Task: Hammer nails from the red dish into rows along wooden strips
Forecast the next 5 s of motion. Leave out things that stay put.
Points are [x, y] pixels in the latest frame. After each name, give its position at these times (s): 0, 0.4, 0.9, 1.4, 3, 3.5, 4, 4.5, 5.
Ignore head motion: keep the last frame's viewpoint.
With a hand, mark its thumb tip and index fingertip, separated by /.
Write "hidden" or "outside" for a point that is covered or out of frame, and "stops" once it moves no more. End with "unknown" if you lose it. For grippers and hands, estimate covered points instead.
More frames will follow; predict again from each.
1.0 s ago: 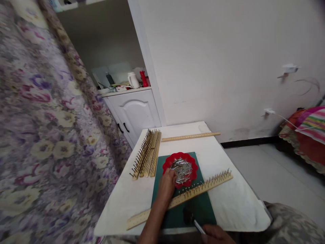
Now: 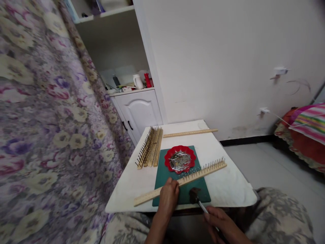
claw hammer: [203, 207] [203, 206] [201, 202] [189, 184] hidden hidden [197, 201] stops
steel nail: hidden hidden hidden hidden hidden hidden [169, 176] [174, 174] [177, 177]
left hand: [176, 186]/[179, 188] [178, 182]/[179, 186] [181, 180]/[181, 185] [178, 182]/[179, 187] [178, 165]/[178, 166] [174, 163]/[176, 164] [168, 177]/[170, 179] [173, 179]/[176, 182] [176, 179]/[177, 179]
right hand: [203, 212]/[205, 223] [204, 211]/[205, 222] [203, 208]/[206, 219] [188, 188]/[192, 198] unknown

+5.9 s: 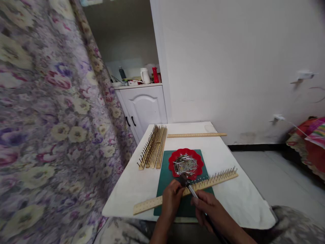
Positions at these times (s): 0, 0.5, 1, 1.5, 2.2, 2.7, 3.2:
claw hammer: [193, 193] [190, 193] [191, 193] [196, 191] [191, 195] [213, 217] [204, 222]
left hand: [182, 188]/[182, 193] [181, 189]/[183, 191] [182, 189]/[183, 192] [183, 189]/[184, 190] [181, 189]/[182, 194] [178, 193]/[181, 193] [169, 202]/[172, 195]
right hand: [192, 196]/[195, 205] [189, 200]/[192, 207] [189, 197]/[192, 206] [195, 195]/[196, 204] [190, 199]/[193, 208] [213, 228]/[218, 239] [217, 231]/[211, 232]

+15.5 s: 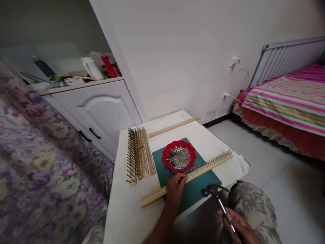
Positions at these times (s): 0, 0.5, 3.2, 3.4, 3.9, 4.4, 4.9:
claw hammer: [221, 205] [216, 202] hidden [201, 202] stops
steel nail: hidden hidden [176, 164] [177, 171] [179, 177] [181, 174] [183, 174]
left hand: [186, 178]/[187, 180] [186, 179]/[188, 180] [176, 167]/[177, 170] [176, 175]/[177, 178] [178, 180]/[181, 183] [179, 178]/[182, 180] [182, 175]/[183, 179]

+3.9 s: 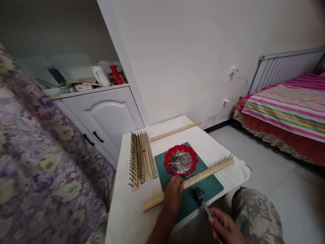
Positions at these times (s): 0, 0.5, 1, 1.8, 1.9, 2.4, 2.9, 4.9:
claw hammer: [205, 207] [205, 207] [205, 206] [193, 188] [193, 187] [193, 187] [196, 188] hidden
left hand: [181, 184]/[183, 187] [181, 182]/[185, 184] [185, 179]/[185, 183] [184, 180]/[187, 180] [184, 180]/[187, 180] [184, 181]/[187, 180] [185, 181]/[186, 185] [181, 162]/[180, 163]
right hand: [208, 215]/[207, 223] [208, 215]/[206, 223] [208, 216]/[208, 224] [194, 193]/[195, 200] [194, 193]/[195, 199] [195, 192]/[195, 198] [198, 193]/[196, 196] unknown

